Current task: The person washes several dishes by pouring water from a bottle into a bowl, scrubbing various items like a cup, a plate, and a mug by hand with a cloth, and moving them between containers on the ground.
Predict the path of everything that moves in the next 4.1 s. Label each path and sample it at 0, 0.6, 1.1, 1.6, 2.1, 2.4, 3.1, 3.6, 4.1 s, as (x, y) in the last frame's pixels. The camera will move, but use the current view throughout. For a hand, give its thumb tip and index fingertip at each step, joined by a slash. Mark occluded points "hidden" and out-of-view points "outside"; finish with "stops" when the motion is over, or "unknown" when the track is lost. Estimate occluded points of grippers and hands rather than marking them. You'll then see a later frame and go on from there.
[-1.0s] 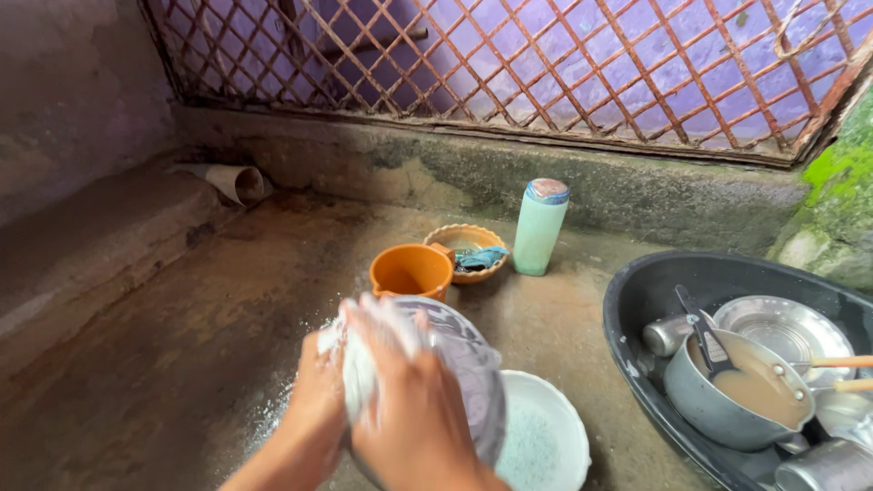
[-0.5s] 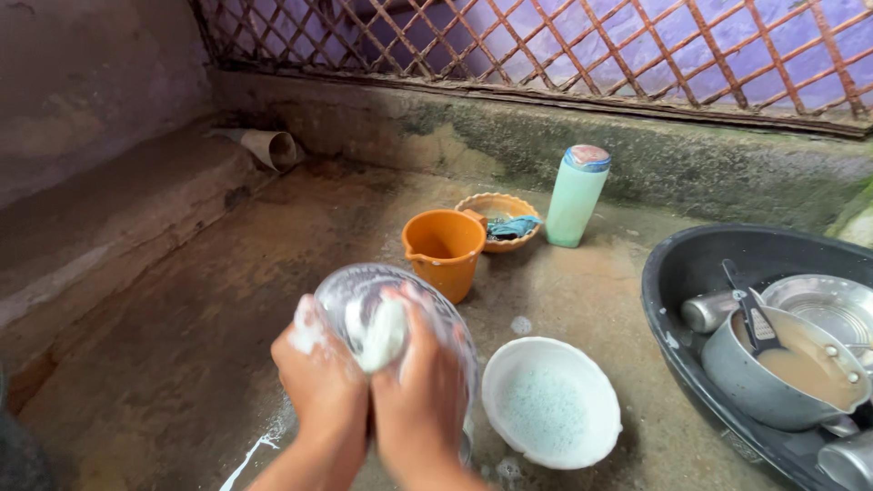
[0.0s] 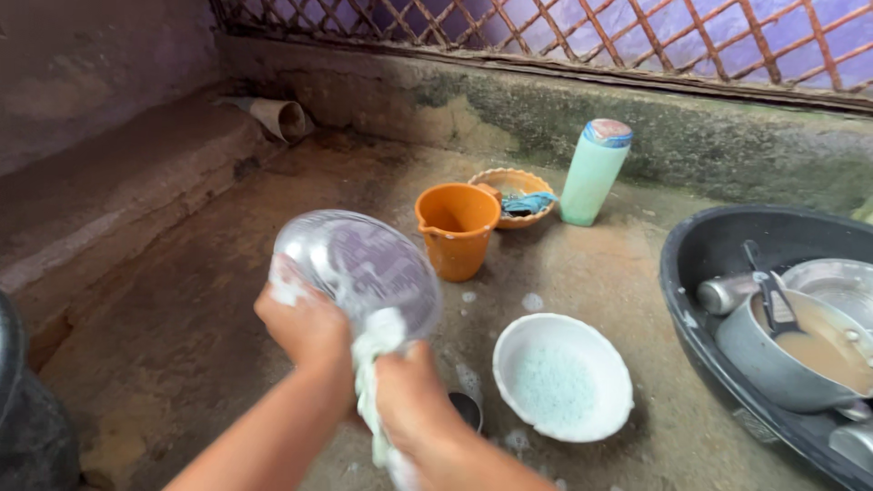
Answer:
round steel plate: (357, 281) (390, 374) (412, 468) stops
soapy pale green cloth: (375, 368) (465, 480) (474, 426) (446, 339) (438, 428) (432, 430) (571, 339) (577, 353) (577, 353)
small steel cup: (461, 413) (464, 413) (448, 388) (440, 407) (438, 431) (436, 441) (440, 380) (446, 391) (421, 395)
left hand: (284, 257)/(313, 282) (387, 394)/(389, 386) (417, 435)/(427, 391) (479, 448)/(452, 382) (408, 469)/(442, 419) (390, 451)/(432, 395) (431, 367)/(441, 374) (419, 356)/(443, 368) (398, 349)/(415, 381)
right hand: (378, 365)/(372, 350) (460, 460)/(457, 451) (471, 401)/(453, 369) (438, 340)/(446, 310) outside/(415, 461) (448, 490)/(406, 431) (496, 370)/(512, 373) (471, 358)/(452, 366) (391, 431)/(410, 443)

